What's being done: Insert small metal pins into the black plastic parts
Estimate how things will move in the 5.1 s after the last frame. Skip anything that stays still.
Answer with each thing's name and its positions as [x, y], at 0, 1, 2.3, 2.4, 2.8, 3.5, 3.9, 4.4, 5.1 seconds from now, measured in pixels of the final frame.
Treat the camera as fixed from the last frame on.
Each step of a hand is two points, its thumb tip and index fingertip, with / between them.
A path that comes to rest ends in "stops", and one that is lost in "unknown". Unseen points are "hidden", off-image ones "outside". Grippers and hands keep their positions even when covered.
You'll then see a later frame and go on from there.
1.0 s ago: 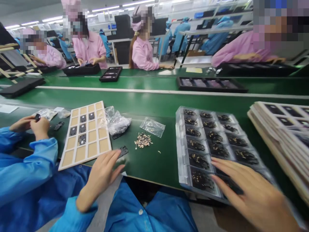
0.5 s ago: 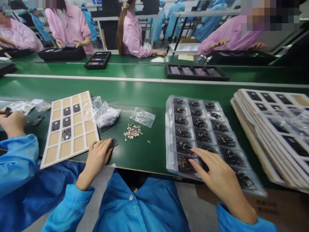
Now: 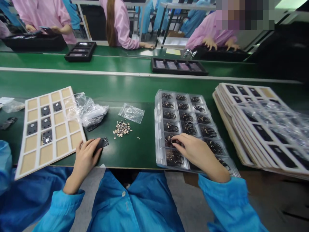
black plastic part with grey square: [102, 143] [101, 145] [105, 147] [108, 147] [117, 153] [118, 158] [117, 159] [108, 154] [114, 156]
thin black flex strip with gold contacts: hidden hidden [171, 154] [156, 159] [121, 164] [118, 161] [117, 163] [130, 162] [119, 157]
left hand: [99, 148]/[100, 139] [101, 148]/[102, 142] [105, 151]/[106, 142] [107, 152]/[108, 144] [118, 163]/[119, 150] [122, 170]/[123, 152] [121, 169]/[122, 154] [116, 162]/[110, 144] [114, 155]/[119, 157]
right hand: [175, 141]/[172, 140] [179, 142]/[181, 144] [170, 150]/[171, 150] [159, 155]/[160, 155] [124, 159]/[123, 164] [120, 158]/[120, 161] [120, 158]/[120, 162] [134, 158]/[135, 163] [125, 156]/[125, 159]

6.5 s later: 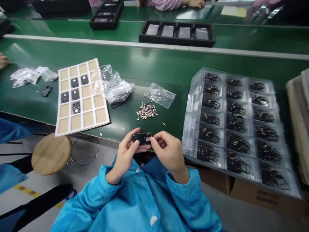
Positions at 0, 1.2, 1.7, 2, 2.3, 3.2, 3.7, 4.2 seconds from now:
black plastic part with grey square: [142, 139] [144, 145] [144, 146] [143, 145] [143, 144] [142, 146] [137, 145] [134, 141]
thin black flex strip with gold contacts: [145, 139] [146, 145] [145, 146] [145, 145] [145, 144] [144, 146] [139, 148] [135, 141]
black plastic part with silver square: [76, 108] [76, 108] [77, 107] [73, 106] [82, 105] [124, 131] stops
left hand: [141, 140]/[139, 129] [79, 114]/[81, 105] [80, 114]/[79, 107] [77, 109]/[73, 107] [77, 100]/[82, 108] [120, 128]/[120, 125] [131, 151]/[132, 139] [130, 145]/[132, 137]
right hand: [154, 137]/[155, 145] [145, 143]/[149, 146] [144, 143]/[148, 147] [144, 144]/[148, 148] [145, 142]/[148, 146] [147, 144]/[147, 149] [141, 144]/[142, 149] [138, 138]/[138, 143]

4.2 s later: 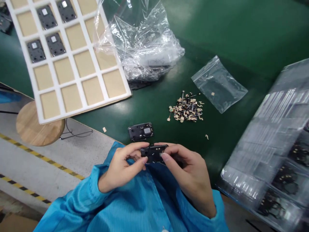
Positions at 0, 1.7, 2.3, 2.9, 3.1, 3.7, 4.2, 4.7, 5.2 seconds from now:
black plastic part with grey square: [154, 154] [165, 191] [160, 185] [159, 161] [159, 157] [150, 160] [153, 165] [160, 163] [160, 162]
thin black flex strip with gold contacts: [156, 155] [161, 201] [161, 189] [161, 161] [161, 158] [173, 173] [156, 171] [161, 167] [159, 160]
left hand: [146, 157]/[150, 145] [153, 205]/[152, 203] [156, 207]/[152, 170] [139, 136]/[139, 119] [135, 140]/[135, 122] [145, 153]/[145, 140] [157, 151]/[162, 144] [162, 154]/[165, 142] [163, 154]/[166, 142]
right hand: [163, 152]/[162, 159] [169, 205]/[167, 207] [171, 187]/[171, 198] [169, 160]/[170, 170] [168, 158]/[169, 166] [176, 168]/[176, 175] [163, 170]/[167, 178] [172, 169]/[168, 175] [167, 163]/[166, 169]

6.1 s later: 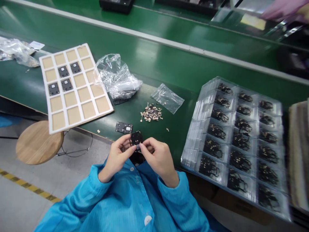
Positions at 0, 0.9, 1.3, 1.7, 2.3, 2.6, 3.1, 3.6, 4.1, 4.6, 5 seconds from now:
black plastic part with grey square: [137, 139] [147, 141] [151, 140] stops
thin black flex strip with gold contacts: [137, 139] [163, 147] [160, 146] [156, 158] [154, 169] [154, 170] [154, 196] [173, 190] [184, 193] [168, 169] [164, 163]
cream backing paper strip: hidden hidden hidden hidden hidden hidden [152, 178] [167, 165] [172, 146] stops
cream backing paper strip: hidden hidden hidden hidden hidden hidden [155, 191] [162, 187] [171, 188] [161, 167] [161, 158]
left hand: [137, 146]/[135, 136] [143, 139]/[147, 129] [145, 138]/[147, 133] [150, 165]/[153, 157] [151, 170]/[153, 173] [149, 170]/[149, 174] [154, 178]/[150, 179] [179, 169]/[179, 174] [196, 180]/[180, 188] [174, 176]/[162, 180] [171, 171]/[162, 177]
right hand: [142, 144]/[143, 150] [164, 145]/[161, 146] [164, 145]/[160, 147] [161, 156]/[158, 159] [159, 170]/[157, 171] [160, 170]/[158, 173] [172, 200]/[168, 203] [185, 195]/[177, 195] [198, 203]/[190, 202] [172, 187]/[170, 183] [168, 176]/[164, 170]

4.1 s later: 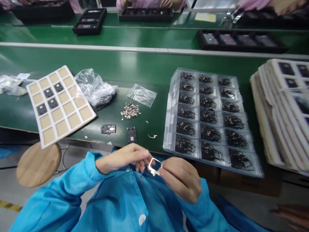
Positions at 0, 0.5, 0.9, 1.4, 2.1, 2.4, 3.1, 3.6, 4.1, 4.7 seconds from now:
black plastic part with grey square: [132, 135] [132, 135] [132, 135] [132, 135] [132, 135] [132, 135] [127, 133] [130, 145] [132, 143] [132, 140]
thin black flex strip with gold contacts: [152, 167] [141, 153] [140, 149] [137, 155] [135, 157] [136, 150] [139, 149] [141, 149] [138, 144] [145, 145]
cream backing paper strip: [154, 171] [144, 156] [145, 148] [160, 126] [160, 123] stops
left hand: [150, 151]/[153, 166] [145, 156]/[140, 164] [144, 154]/[141, 162] [139, 160]/[137, 166] [130, 161]/[133, 159] [129, 148]/[130, 140] [129, 137]/[129, 126] [136, 152]/[140, 144] [137, 144]/[138, 146] [132, 142]/[125, 127]
right hand: [163, 172]/[158, 173] [145, 166]/[143, 163] [143, 158]/[141, 155] [160, 128]/[166, 138] [141, 154]/[140, 158] [141, 147]/[140, 151] [144, 147]/[142, 150] [146, 144]/[144, 147] [142, 146]/[141, 139] [148, 147]/[145, 139]

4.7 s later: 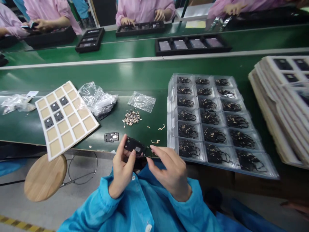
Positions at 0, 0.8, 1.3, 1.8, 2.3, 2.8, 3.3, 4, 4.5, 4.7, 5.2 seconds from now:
black plastic part with grey square: [135, 148] [138, 148] [137, 149] [136, 149] [135, 148] [134, 149] [137, 153] [133, 151] [135, 149] [136, 150] [138, 153]
thin black flex strip with gold contacts: [147, 152] [141, 149] [139, 149] [138, 149] [137, 148] [136, 149] [138, 153] [135, 151] [136, 149] [137, 151] [139, 153]
left hand: [135, 149]/[127, 135] [139, 156]/[131, 137] [139, 152]/[132, 139] [137, 149]/[135, 138] [138, 147]/[134, 138] [136, 148]/[132, 139] [138, 150]/[134, 141] [135, 149]/[131, 141] [136, 149]/[131, 138] [137, 148]/[132, 138] [138, 152]/[135, 141]
right hand: [151, 153]/[147, 146] [148, 153]/[143, 145] [147, 154]/[141, 146] [146, 154]/[142, 146] [145, 153]/[141, 146] [144, 154]/[141, 146] [143, 151]/[145, 148] [140, 150]/[140, 156] [142, 149]/[145, 158] [142, 150]/[146, 158] [144, 160]/[150, 172]

